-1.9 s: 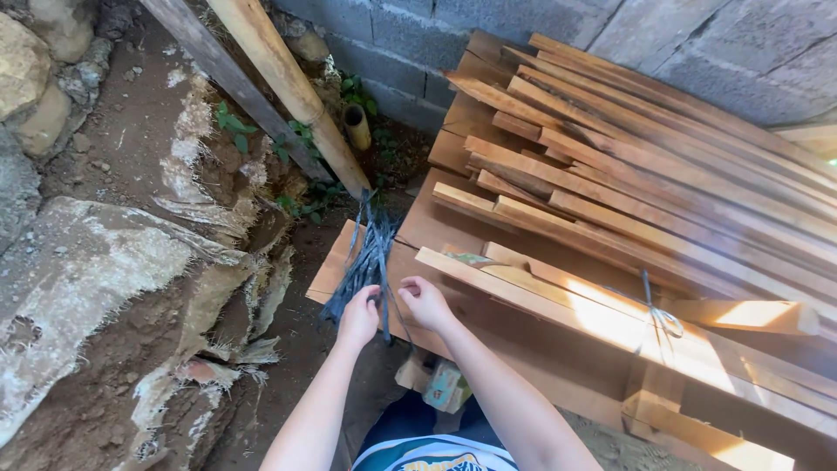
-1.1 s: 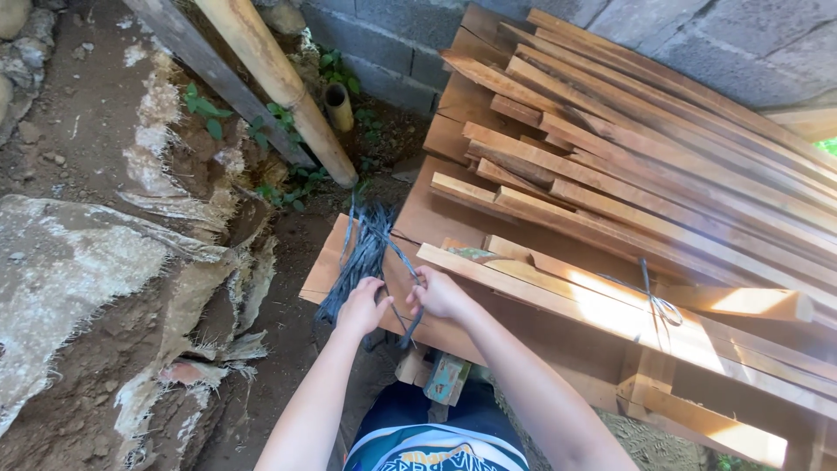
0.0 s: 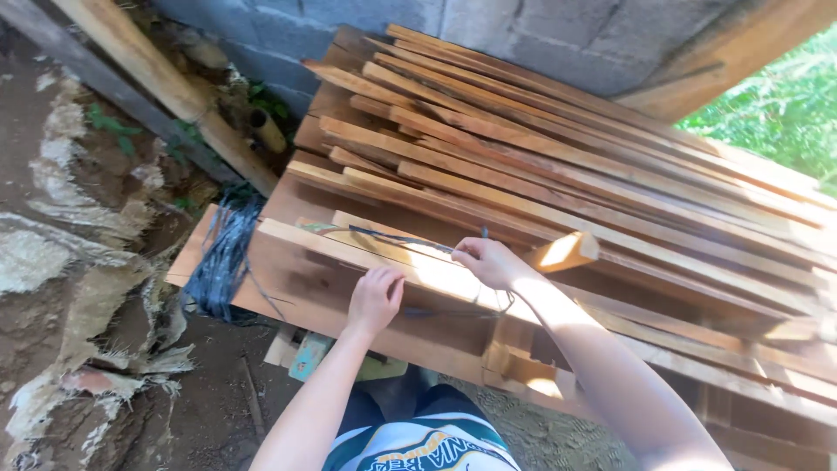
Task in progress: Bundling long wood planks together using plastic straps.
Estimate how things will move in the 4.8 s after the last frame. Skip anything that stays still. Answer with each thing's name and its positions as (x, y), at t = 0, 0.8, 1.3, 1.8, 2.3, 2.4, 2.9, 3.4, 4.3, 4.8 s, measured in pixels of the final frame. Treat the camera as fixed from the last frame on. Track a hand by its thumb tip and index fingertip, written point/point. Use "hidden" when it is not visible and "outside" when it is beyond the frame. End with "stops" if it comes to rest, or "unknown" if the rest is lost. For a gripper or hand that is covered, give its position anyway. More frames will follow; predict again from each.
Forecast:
black plastic strap: (481, 262) (578, 339) (663, 367) (701, 391) (698, 386) (701, 386) (730, 418) (717, 404) (737, 403) (731, 400)
left hand: (402, 281)/(406, 279) (455, 326)/(460, 323) (652, 360)/(641, 340) (621, 378)/(636, 322) (608, 373)/(626, 319) (610, 373)/(627, 318) (652, 391)/(635, 326) (681, 390)/(655, 337) (738, 360)/(691, 356) (731, 378)/(680, 346)
right hand: (455, 258)/(454, 261) (566, 329)/(560, 327) (648, 362)/(643, 359) (690, 385)/(695, 378) (687, 383)/(701, 362) (688, 381)/(703, 361) (722, 414)/(717, 408) (715, 389)/(685, 398) (731, 377)/(693, 381) (721, 379)/(698, 377)

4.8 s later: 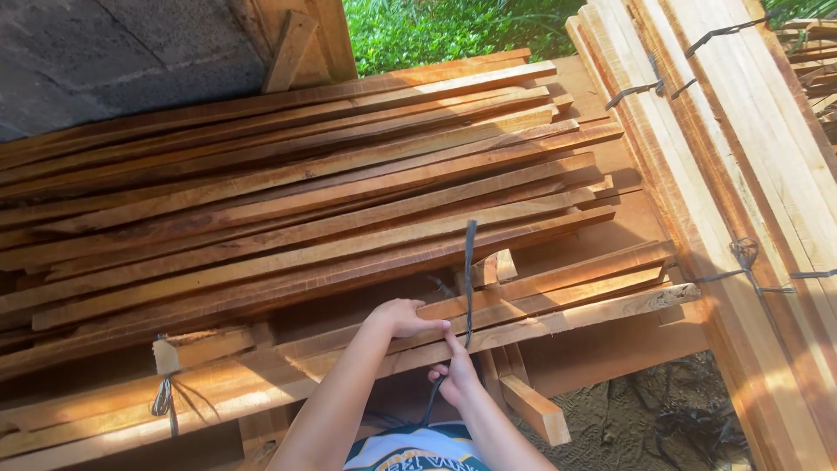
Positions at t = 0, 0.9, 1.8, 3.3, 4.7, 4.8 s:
black plastic strap: (464, 345) (460, 353) (451, 361) (414, 412) (407, 302) (415, 295)
left hand: (446, 329)/(421, 308) (419, 366)/(416, 304) (417, 383)/(410, 368) (382, 443)/(381, 467) (429, 309)/(411, 318) (427, 307)/(419, 315)
right hand: (450, 329)/(437, 337) (443, 325)/(432, 338) (456, 362)/(443, 360) (432, 424)/(437, 422) (423, 353)/(418, 359) (422, 357)/(416, 361)

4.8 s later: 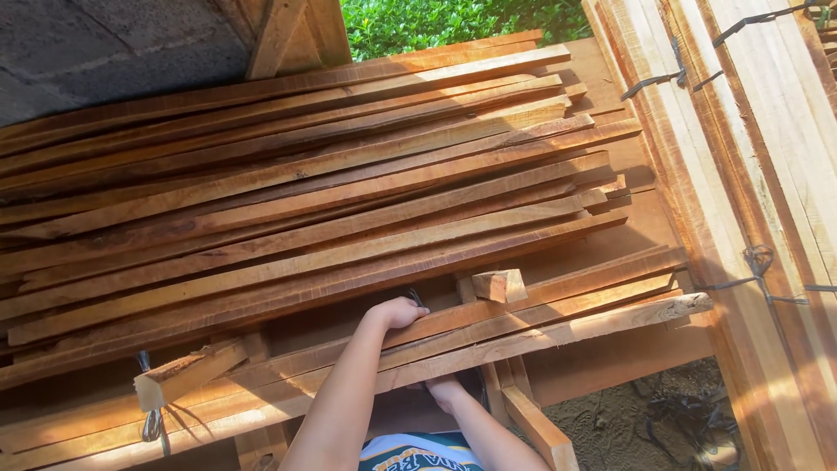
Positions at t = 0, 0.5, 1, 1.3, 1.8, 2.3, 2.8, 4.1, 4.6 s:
black plastic strap: (416, 298) (420, 301) (442, 378) (429, 339) (423, 326) (419, 309) (413, 316) (419, 312) (420, 315)
left hand: (429, 312)/(420, 318) (424, 319)/(426, 327) (405, 316)/(418, 333) (408, 311)/(421, 321) (411, 292)/(426, 301) (415, 313)/(409, 330) (364, 287)/(373, 287) (424, 302)/(425, 304) (416, 306)/(420, 316)
right hand: (423, 363)/(417, 367) (436, 392)/(434, 395) (455, 367)/(456, 397) (416, 262)/(412, 281) (421, 348)/(418, 338) (421, 319)/(411, 316) (415, 320)/(408, 325) (421, 314)/(412, 324) (425, 310)/(419, 316)

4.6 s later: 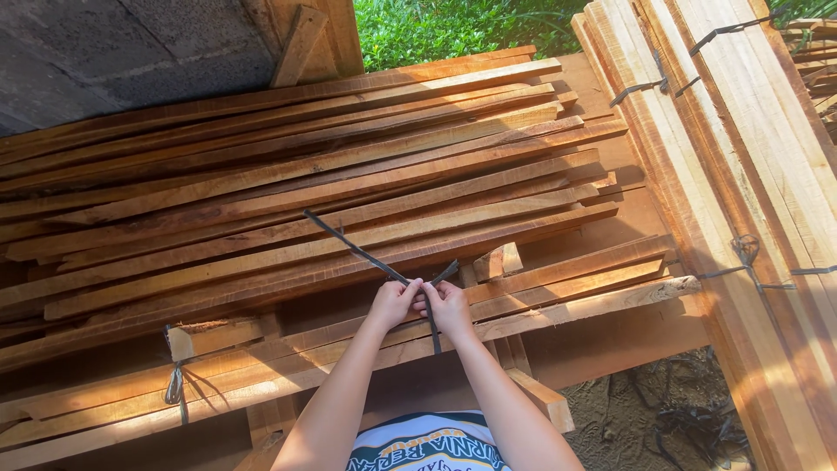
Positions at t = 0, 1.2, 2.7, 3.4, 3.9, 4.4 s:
right hand: (426, 285)/(421, 291) (426, 315)/(418, 318) (423, 328)/(424, 324) (416, 309)/(419, 321) stops

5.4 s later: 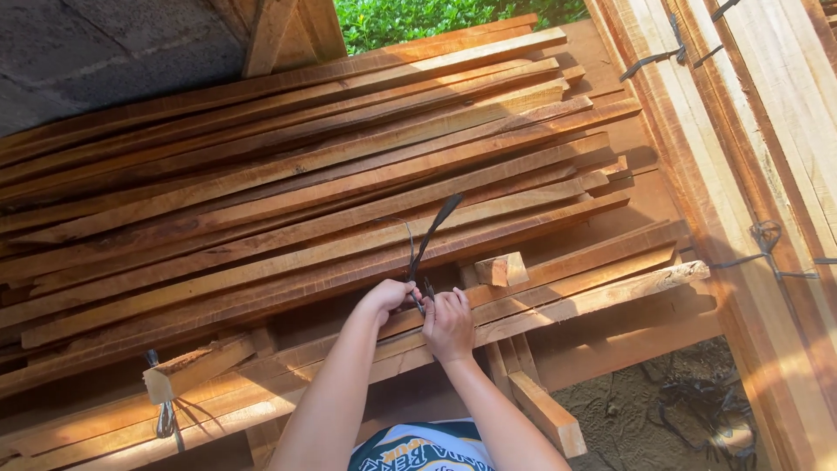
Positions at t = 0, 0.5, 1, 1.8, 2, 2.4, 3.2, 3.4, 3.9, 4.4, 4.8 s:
left hand: (411, 284)/(419, 296) (419, 274)/(425, 283) (410, 277)/(416, 285) (424, 297)/(426, 311) (424, 289)/(425, 307) (415, 272)/(420, 282) (404, 275)/(412, 280) (404, 270)/(412, 282) (389, 275)/(401, 286) (416, 290)/(439, 272) (414, 315)/(421, 310)
right hand: (425, 298)/(432, 311) (420, 301)/(418, 318) (420, 337)/(417, 332) (416, 338)/(415, 329) (416, 337)/(415, 329) (417, 333)/(416, 325) (418, 321)/(420, 306) (426, 313)/(425, 296) (414, 307)/(421, 307) (420, 306)/(421, 319) (422, 306)/(415, 315)

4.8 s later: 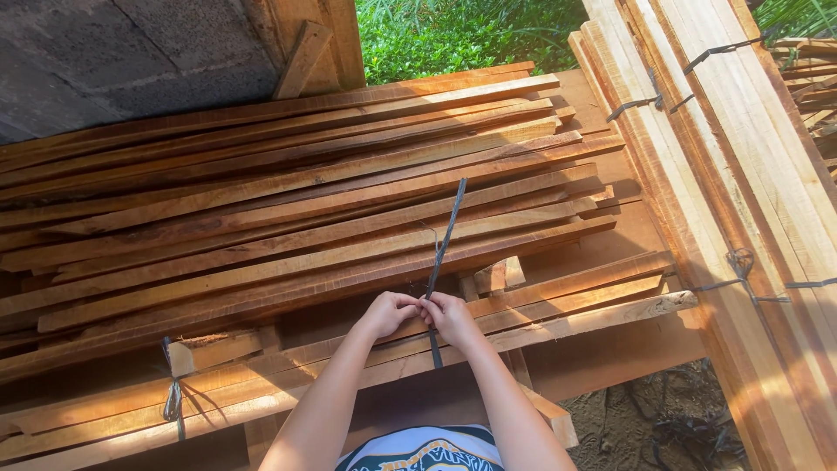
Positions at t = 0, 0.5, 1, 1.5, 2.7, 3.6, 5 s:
black plastic strap: (426, 304) (429, 305) (427, 304) (429, 310) (427, 321) (432, 317) (435, 318)
left hand: (417, 313)/(424, 309) (422, 312)/(425, 306) (421, 309)/(423, 307) (421, 308)/(424, 307) (412, 305)/(410, 309) (436, 305)/(424, 313) (434, 309)/(428, 311)
right hand: (426, 302)/(419, 310) (428, 303)/(423, 306) (429, 310)/(420, 302) (428, 313)/(430, 318) (436, 332)/(438, 340) (439, 318)/(432, 320) (443, 315)/(438, 317)

